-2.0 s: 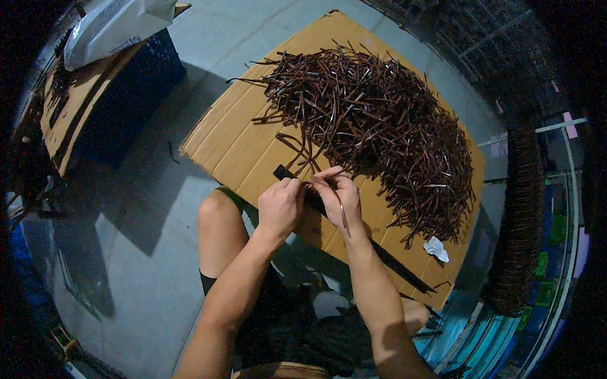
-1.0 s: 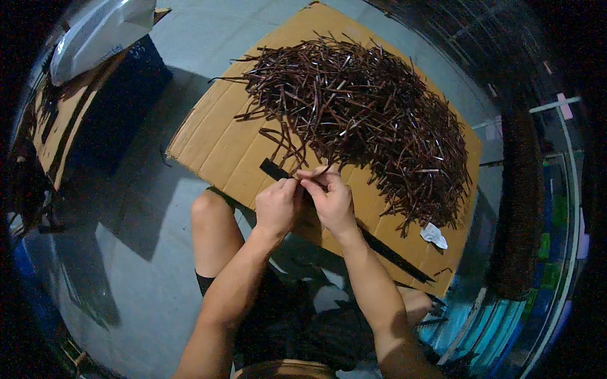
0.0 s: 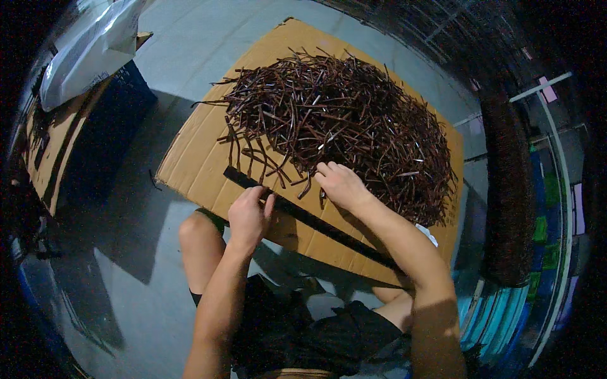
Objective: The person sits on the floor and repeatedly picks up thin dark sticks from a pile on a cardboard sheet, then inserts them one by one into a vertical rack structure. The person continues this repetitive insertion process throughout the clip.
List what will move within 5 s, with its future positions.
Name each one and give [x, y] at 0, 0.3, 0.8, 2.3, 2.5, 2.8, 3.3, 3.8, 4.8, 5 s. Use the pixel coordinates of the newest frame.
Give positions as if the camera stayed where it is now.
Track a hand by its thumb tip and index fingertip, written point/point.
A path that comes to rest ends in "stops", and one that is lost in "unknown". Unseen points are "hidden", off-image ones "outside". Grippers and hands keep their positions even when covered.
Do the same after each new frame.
long black slotted rack strip: [308, 218] [303, 216] [313, 222] [298, 211] [297, 213] [302, 212] [299, 213] [295, 208] [300, 216] [299, 212]
thin dark brown stick: [278, 171] [275, 169] [271, 169] [253, 158] [249, 159] [250, 156] [249, 157] [243, 151] [232, 148] [236, 147]
thin dark brown stick: [322, 188] [309, 183] [294, 179] [267, 165] [263, 164] [263, 162] [262, 163] [257, 156] [245, 155] [250, 154]
thin dark brown stick: hidden hidden hidden [284, 157] [295, 173] [287, 174] [275, 168] [269, 163] [258, 161] [263, 160]
right hand: [325, 183]/[325, 181] [316, 175]/[320, 169] [287, 181]/[287, 179] [285, 174]/[291, 174] [296, 178]/[303, 175] [279, 178]/[284, 171] [271, 181]/[268, 175] [275, 167]/[276, 163] [261, 185]/[265, 176] [312, 145]/[311, 135]

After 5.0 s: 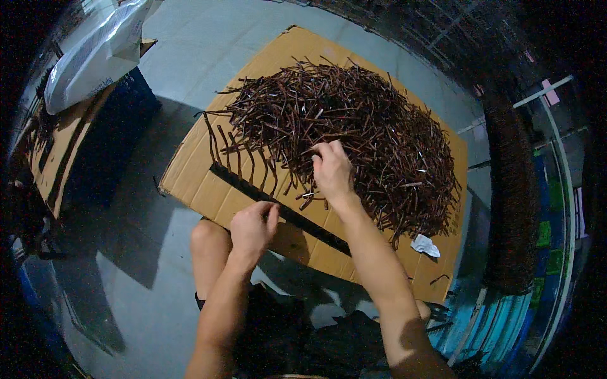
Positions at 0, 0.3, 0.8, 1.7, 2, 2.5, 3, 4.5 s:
long black slotted rack strip: [302, 223] [302, 222] [302, 220] [301, 220] [292, 214] stops
thin dark brown stick: [239, 158] [243, 159] [242, 155] [241, 159] [231, 147] stops
thin dark brown stick: [252, 165] [256, 165] [254, 162] [254, 164] [242, 154] stops
thin dark brown stick: [266, 171] [270, 172] [267, 169] [268, 171] [255, 161] stops
thin dark brown stick: [275, 179] [279, 179] [277, 176] [277, 176] [266, 165] stops
thin dark brown stick: [311, 152] [291, 180] [297, 186] [289, 184] [279, 173] [276, 178] stops
thin dark brown stick: hidden hidden hidden hidden hidden hidden [297, 170] [294, 186]
left hand: [278, 210]/[273, 203] [284, 209]/[276, 206] [279, 204]/[272, 203] [274, 207]/[271, 201] [273, 197]/[265, 200] [280, 201]/[272, 199] stops
right hand: [315, 156]/[314, 146] [293, 163]/[298, 166] [301, 187]/[308, 174] [287, 200]/[285, 190] [295, 152]/[289, 145] [316, 189]/[309, 181] [308, 169]/[301, 165] [283, 187]/[288, 186]

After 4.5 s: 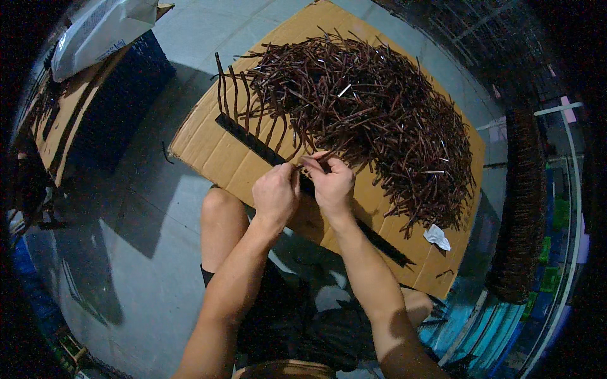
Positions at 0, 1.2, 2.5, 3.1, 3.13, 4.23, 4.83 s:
thin dark brown stick: [315, 158] [301, 153] [305, 156] [309, 157] [310, 158] [304, 157] [304, 156]
thin dark brown stick: hidden [353, 160] [323, 173] [324, 173] [325, 173] hidden [312, 164]
thin dark brown stick: hidden hidden [345, 167] [364, 166] [364, 169] [323, 170] [342, 174]
left hand: [296, 173]/[290, 174] [297, 173]/[290, 174] [303, 182]/[297, 178] [306, 180]/[297, 180] [307, 180]/[297, 181] [301, 181]/[295, 182] [313, 191]/[303, 191]
right hand: [303, 159]/[308, 159] [363, 162]/[359, 152] [355, 180]/[353, 173] [359, 174]/[360, 169] [358, 173]/[359, 170] [312, 175]/[314, 170] [324, 180]/[330, 176]

